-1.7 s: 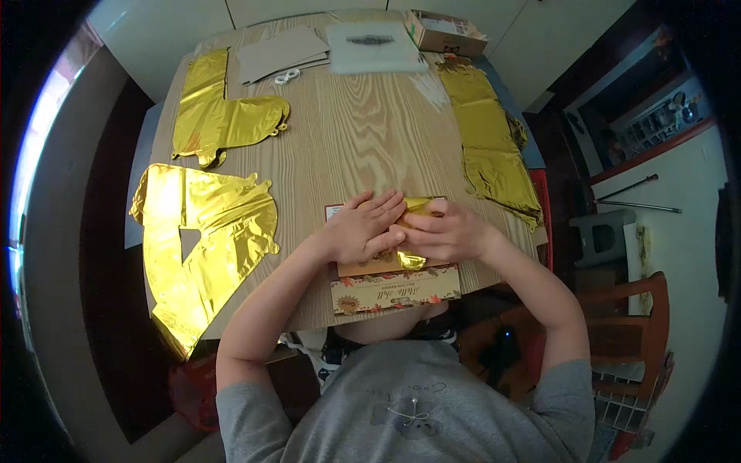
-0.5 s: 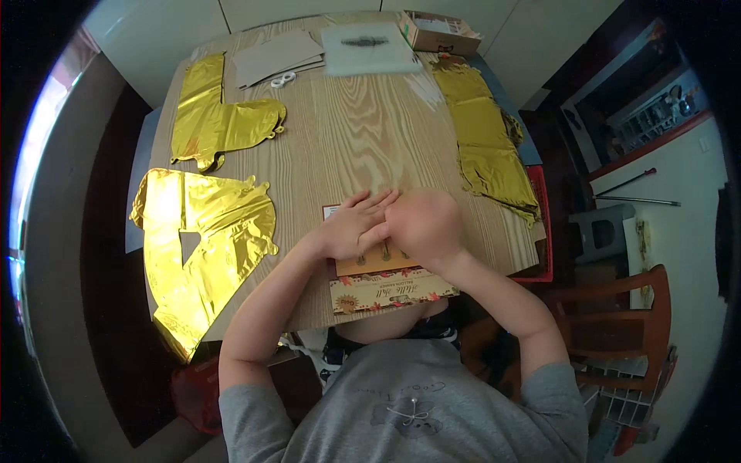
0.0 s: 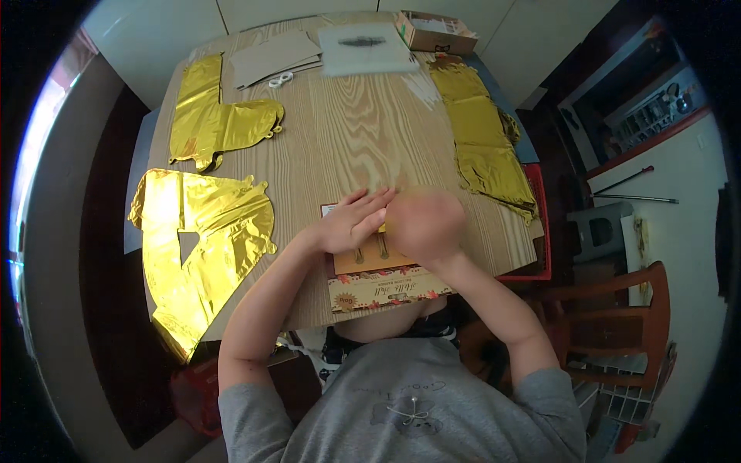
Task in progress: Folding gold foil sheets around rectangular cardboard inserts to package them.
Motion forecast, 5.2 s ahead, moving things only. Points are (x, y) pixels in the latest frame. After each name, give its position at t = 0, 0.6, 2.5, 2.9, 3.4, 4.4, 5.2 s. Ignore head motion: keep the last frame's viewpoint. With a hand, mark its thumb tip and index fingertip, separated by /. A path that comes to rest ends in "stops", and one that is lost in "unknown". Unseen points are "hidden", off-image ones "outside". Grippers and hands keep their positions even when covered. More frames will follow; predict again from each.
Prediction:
left hand: (384, 216)/(393, 194) (381, 211)/(394, 197) (381, 245)/(398, 203) (379, 246)/(398, 202) (383, 246)/(389, 202) (407, 256)/(408, 221) (405, 251)/(400, 221)
right hand: (388, 222)/(394, 211) (385, 233)/(391, 216) (427, 256)/(418, 244) (409, 226)/(406, 198) (415, 230)/(407, 198) (408, 224)/(400, 199) (404, 224)/(397, 198)

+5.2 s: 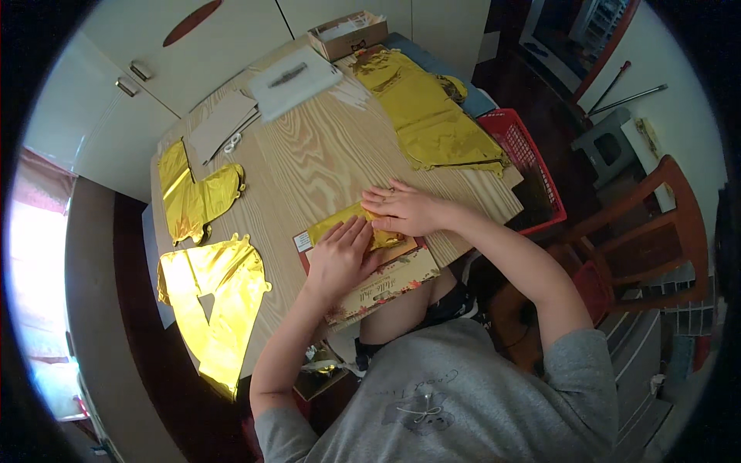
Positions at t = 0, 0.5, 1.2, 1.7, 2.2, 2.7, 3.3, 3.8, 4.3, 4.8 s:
folded gold foil balloon: (357, 227) (357, 227) (356, 226) (362, 230) (357, 221) (338, 186) (339, 182) (338, 187) stops
left hand: (381, 250)/(367, 224) (387, 247)/(378, 226) (382, 248)/(379, 228) (354, 241)/(352, 206) (335, 235)/(333, 209) (301, 197)/(289, 171) (312, 185)/(306, 168) (308, 187)/(310, 177) (312, 198)/(316, 186) (323, 197)/(318, 176)
right hand: (374, 225)/(365, 203) (374, 225)/(365, 203) (374, 224)/(365, 202) (376, 228)/(365, 201) (379, 236)/(357, 188) (341, 150)/(340, 136) (345, 168)/(331, 138) (354, 172)/(348, 161) (357, 171)/(350, 174) (364, 173)/(354, 175)

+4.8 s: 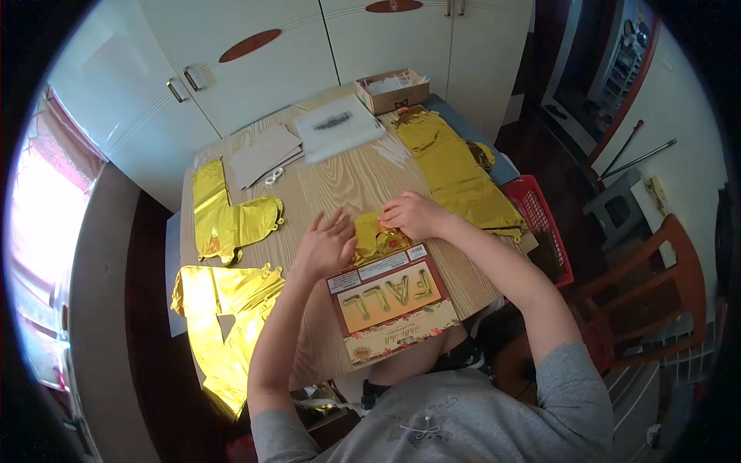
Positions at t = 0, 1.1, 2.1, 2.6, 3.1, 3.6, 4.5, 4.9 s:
left hand: (357, 244)/(353, 223) (379, 262)/(350, 230) (379, 284)/(352, 254) (379, 284)/(353, 255) (370, 254)/(348, 226) (358, 249)/(345, 226) (362, 247)/(356, 226) unknown
right hand: (396, 227)/(386, 227) (381, 217)/(378, 204) (372, 243)/(359, 238) (377, 241)/(367, 239) (379, 241)/(371, 240) (380, 240)/(378, 238) (381, 234)/(385, 230) (378, 233)/(390, 224)

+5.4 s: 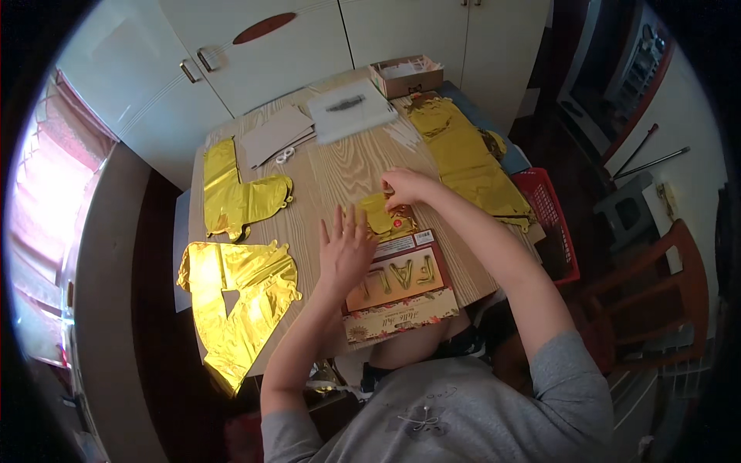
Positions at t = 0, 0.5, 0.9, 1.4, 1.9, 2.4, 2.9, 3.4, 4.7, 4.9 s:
folded gold foil balloon: (382, 216) (379, 221) (377, 221) (375, 228) (385, 254) (387, 255) (388, 253) (395, 255) (384, 264) (381, 263)
left hand: (379, 246)/(369, 217) (423, 312)/(411, 266) unknown
right hand: (388, 210)/(387, 188) (389, 213)/(394, 195) (389, 207)/(386, 196) (396, 216)/(390, 208) (412, 262)/(411, 259) (419, 270)/(410, 261) (418, 274)/(411, 265) (415, 277)/(409, 264) (401, 279)/(402, 231) (400, 283)/(402, 233)

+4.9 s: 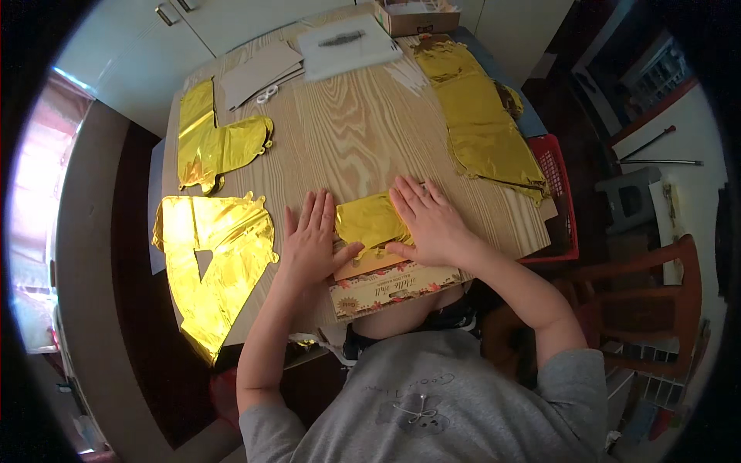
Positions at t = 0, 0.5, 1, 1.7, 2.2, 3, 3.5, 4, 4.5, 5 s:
folded gold foil balloon: (370, 221) (384, 219) (387, 219) (380, 220) (378, 221) (373, 222) (376, 217) (380, 219) (378, 222) (378, 226)
left hand: (357, 241)/(324, 194) (389, 241)/(368, 196) (402, 254)/(378, 208) (405, 269)/(387, 219) (404, 268)/(386, 218) (393, 264)/(379, 227) (390, 251)/(370, 211) (411, 245)/(373, 201) (407, 242)/(375, 200) (391, 253)/(349, 211)
right hand: (391, 246)/(397, 188) (392, 248)/(397, 191) (401, 248)/(407, 206) (404, 248)/(407, 217) (402, 248)/(401, 220) (401, 245)/(400, 217) (402, 245)/(400, 217) (405, 249)/(401, 217) (400, 218)/(393, 198) (398, 230)/(399, 194)

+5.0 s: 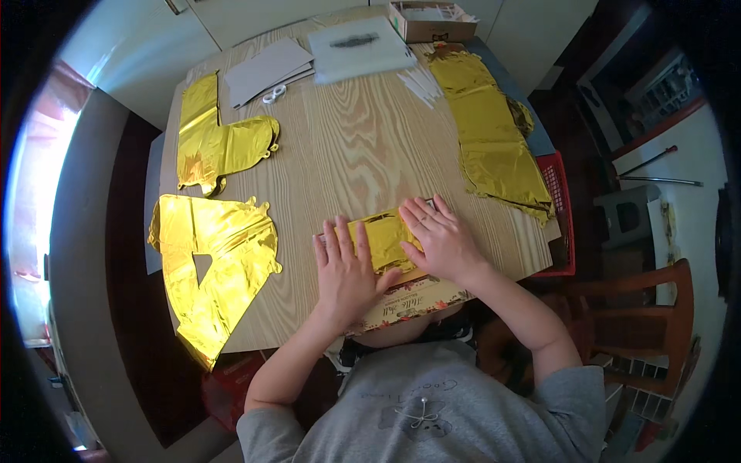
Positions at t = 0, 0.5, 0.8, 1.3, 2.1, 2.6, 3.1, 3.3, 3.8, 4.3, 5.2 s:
folded gold foil balloon: (384, 240) (391, 245) (396, 247) (401, 244) (396, 256) (394, 258) (394, 258) (395, 257) (392, 252) (390, 253) (380, 300)
printed FALL cardboard insert: (393, 267) (393, 267) (393, 267) (392, 273) (497, 193) (486, 187) stops
left hand: (396, 267)/(355, 223) (400, 237)/(407, 195) (403, 245)/(415, 204) (402, 246)/(418, 213) (403, 254)/(420, 221) (405, 257)/(424, 237) (407, 258)/(425, 238) (403, 260)/(424, 238) (411, 296)/(392, 238) (416, 298)/(390, 240) (383, 325)/(386, 299)
right hand: (404, 244)/(407, 208) (398, 252)/(405, 206) (403, 265)/(414, 216) (413, 319)/(402, 304) (518, 230)/(509, 219) (490, 227)/(480, 215) (421, 229)/(418, 214) (425, 231)/(421, 214) (424, 234)/(420, 212) (389, 242)/(376, 208) (393, 306)/(390, 263)

